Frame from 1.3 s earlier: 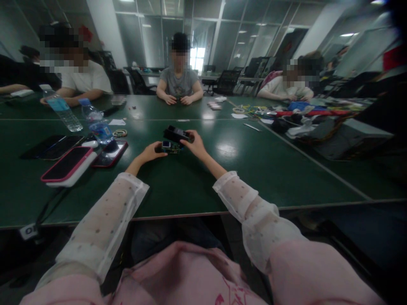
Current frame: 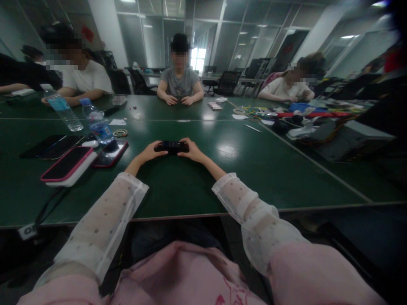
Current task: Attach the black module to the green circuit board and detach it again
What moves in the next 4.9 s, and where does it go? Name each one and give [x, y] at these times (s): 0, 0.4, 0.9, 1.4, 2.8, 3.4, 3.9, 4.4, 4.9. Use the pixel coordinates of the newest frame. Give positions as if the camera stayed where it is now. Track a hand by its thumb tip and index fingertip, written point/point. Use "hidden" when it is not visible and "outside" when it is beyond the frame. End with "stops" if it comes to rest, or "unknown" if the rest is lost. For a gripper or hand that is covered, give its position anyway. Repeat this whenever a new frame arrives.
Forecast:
black module: [173, 146] [173, 146] [172, 146] [173, 147] [173, 146] [173, 146] [173, 145] [184, 133] [189, 139]
right hand: [179, 155]/[180, 143] [179, 155]/[180, 143] [178, 155]/[180, 143] [179, 155]/[180, 143] [180, 151]/[180, 143] [178, 154]/[179, 143] [179, 151]/[180, 142] [187, 138]/[191, 133] [189, 145]/[195, 136]

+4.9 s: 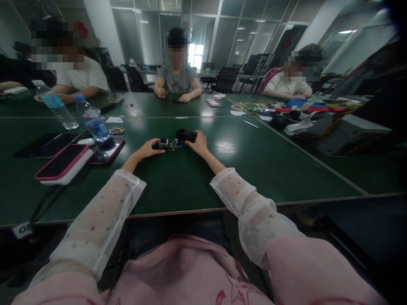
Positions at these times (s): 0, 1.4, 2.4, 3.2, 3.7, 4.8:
black module: [186, 136] [187, 134] [188, 131] [173, 136] [169, 143] [168, 144]
right hand: [187, 142]/[193, 132] [187, 142]/[192, 133] [189, 138]/[194, 130] [178, 143]/[177, 131] [176, 151]/[174, 139] [176, 152]/[174, 138]

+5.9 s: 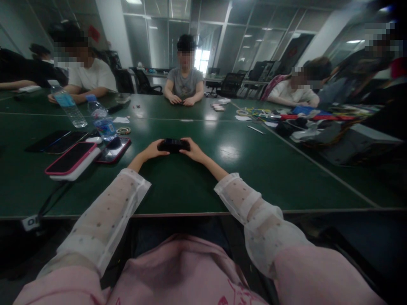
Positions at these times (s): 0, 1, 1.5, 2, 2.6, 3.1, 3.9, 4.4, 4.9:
black module: [175, 144] [195, 135] [193, 138] [193, 138] [193, 138] [180, 134] [176, 143] stops
right hand: [181, 151]/[180, 140] [195, 141]/[202, 134] [194, 145]/[200, 136] [194, 143]/[200, 135] [194, 143]/[198, 136] [183, 139]/[187, 129] [181, 150]/[184, 137] [180, 152]/[181, 140] [180, 151]/[182, 141]

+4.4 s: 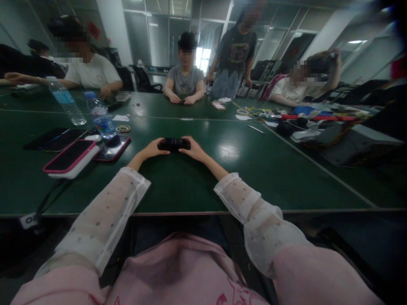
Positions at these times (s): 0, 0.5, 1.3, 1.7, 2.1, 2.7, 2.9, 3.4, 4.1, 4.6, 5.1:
black module: [175, 143] [175, 143] [178, 138] [182, 134] [197, 130] [197, 136] [197, 136] [197, 136] [197, 136] [199, 133] [190, 128]
right hand: [179, 150]/[181, 139] [180, 150]/[181, 139] [181, 145]/[184, 136] [184, 139]/[189, 131] [198, 135]/[205, 129] [196, 141]/[204, 133] [196, 142]/[204, 134] [199, 142]/[204, 134] [198, 141]/[205, 134] [200, 139]/[207, 134] [190, 133]/[197, 127]

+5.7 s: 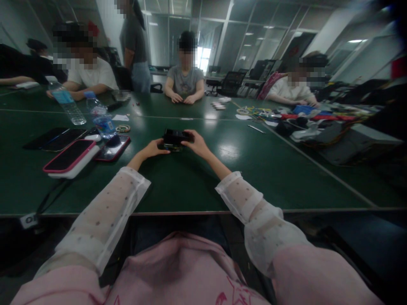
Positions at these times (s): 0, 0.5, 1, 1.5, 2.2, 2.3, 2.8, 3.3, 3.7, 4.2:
black module: [179, 136] [174, 143] [176, 144] [176, 144] [175, 144] [175, 144] [175, 142] [178, 139] [186, 130] [204, 132]
right hand: [181, 143]/[183, 131] [180, 154]/[181, 138] [180, 152]/[181, 138] [180, 152]/[181, 138] [179, 151]/[180, 139] [180, 151]/[180, 140] [180, 150]/[181, 139] [180, 146]/[183, 135] [186, 136]/[193, 128] [205, 138]/[211, 130]

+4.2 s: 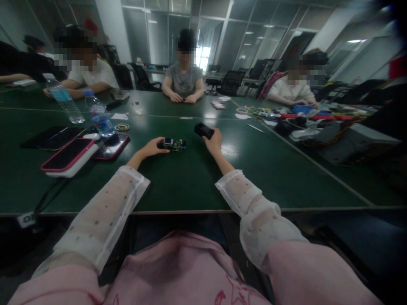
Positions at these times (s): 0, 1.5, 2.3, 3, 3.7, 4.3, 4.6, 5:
black module: [203, 130] [202, 134] [203, 133] [179, 136] [174, 144] stops
right hand: [205, 137]/[211, 129] [204, 140]/[210, 131] [204, 138]/[210, 131] [181, 142]/[183, 131] [178, 155]/[180, 137] [178, 153]/[180, 138] [179, 150]/[181, 141] [180, 150]/[182, 142]

